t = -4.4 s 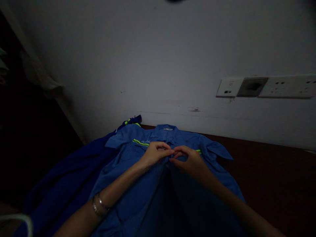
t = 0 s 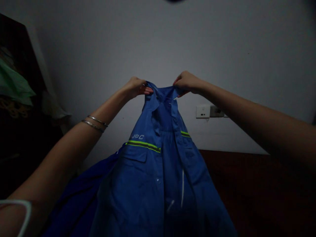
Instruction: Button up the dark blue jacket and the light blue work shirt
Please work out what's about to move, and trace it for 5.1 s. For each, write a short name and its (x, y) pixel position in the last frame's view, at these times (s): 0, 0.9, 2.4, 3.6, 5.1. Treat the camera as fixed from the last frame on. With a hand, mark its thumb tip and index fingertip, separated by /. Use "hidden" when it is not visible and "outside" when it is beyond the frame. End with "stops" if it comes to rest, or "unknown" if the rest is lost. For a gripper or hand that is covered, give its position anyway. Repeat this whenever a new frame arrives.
light blue work shirt: (163, 171) (165, 149) (149, 147) (129, 192) (119, 209)
left hand: (150, 84)/(151, 86) (148, 74)/(147, 68) (131, 139)/(135, 140) (127, 174)/(134, 171) (194, 184)/(187, 175)
right hand: (167, 82)/(168, 84) (174, 63)/(179, 59) (171, 86)/(173, 87) (209, 159)/(209, 155) (223, 188)/(218, 181)

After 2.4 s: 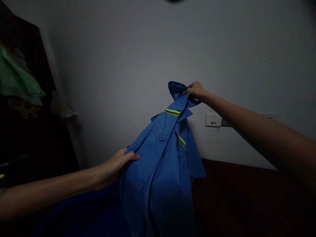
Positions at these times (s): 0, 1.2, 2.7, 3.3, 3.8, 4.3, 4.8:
light blue work shirt: (160, 165) (134, 204) (124, 223) stops
left hand: (141, 156)/(144, 153) (132, 184)/(139, 180) (204, 202)/(196, 189) stops
right hand: (183, 93)/(185, 93) (221, 173)/(220, 169) (239, 211)/(232, 201) (242, 217)/(234, 204) stops

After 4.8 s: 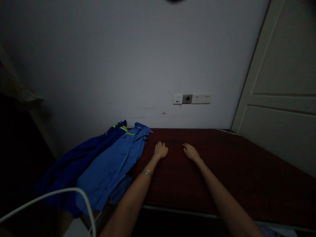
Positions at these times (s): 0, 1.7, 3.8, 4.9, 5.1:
dark blue jacket: (77, 165) (77, 165) (82, 153) (77, 95) (88, 78)
left hand: (167, 148)/(163, 143) (167, 148)/(163, 144) (118, 130)/(115, 127) (62, 39)/(43, 27) (76, 15)/outside

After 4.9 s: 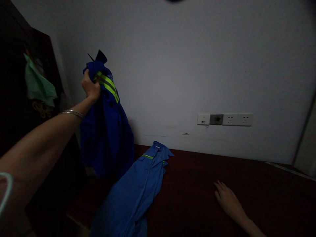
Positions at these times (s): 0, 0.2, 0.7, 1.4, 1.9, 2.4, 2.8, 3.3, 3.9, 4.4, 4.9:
dark blue jacket: (106, 125) (116, 111) (155, 119) hidden hidden (155, 128) (162, 134) (178, 152) (178, 149) (174, 138) (188, 135)
left hand: (100, 78)/(89, 72) (112, 60)/(98, 51) (164, 42)/(157, 34) (178, 69)/(176, 63) (182, 81)/(178, 70) (178, 82)/(186, 88) (178, 90)/(179, 94) (173, 81)/(175, 82) (167, 90)/(168, 90) (172, 101)/(171, 98) (187, 110)/(183, 110)
right hand: (216, 192)/(215, 185) (213, 186)/(212, 180) (213, 81)/(210, 80) (190, 61)/(191, 65) (193, 73)/(192, 70) (197, 68)/(194, 64) (204, 69)/(202, 64) (222, 73)/(221, 69) (218, 66)/(221, 65) (207, 53)/(209, 49) (212, 51)/(214, 46)

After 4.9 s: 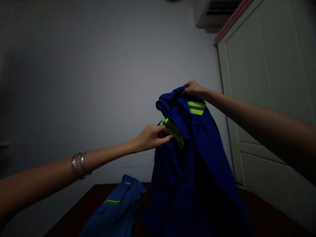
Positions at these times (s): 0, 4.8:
dark blue jacket: (193, 165) (170, 163)
left hand: (170, 138)/(166, 138) (140, 115)/(136, 114)
right hand: (180, 95)/(181, 93) (173, 106)/(177, 103)

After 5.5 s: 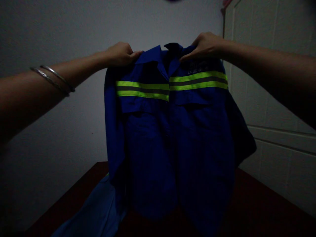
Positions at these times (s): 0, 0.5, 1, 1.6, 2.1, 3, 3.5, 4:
light blue work shirt: (94, 214) (94, 214) (94, 214) (94, 214) (94, 214) (94, 214) outside outside
dark blue jacket: (173, 132) (169, 129) (165, 127) (163, 120) (164, 131) (171, 152) (176, 158) (176, 158)

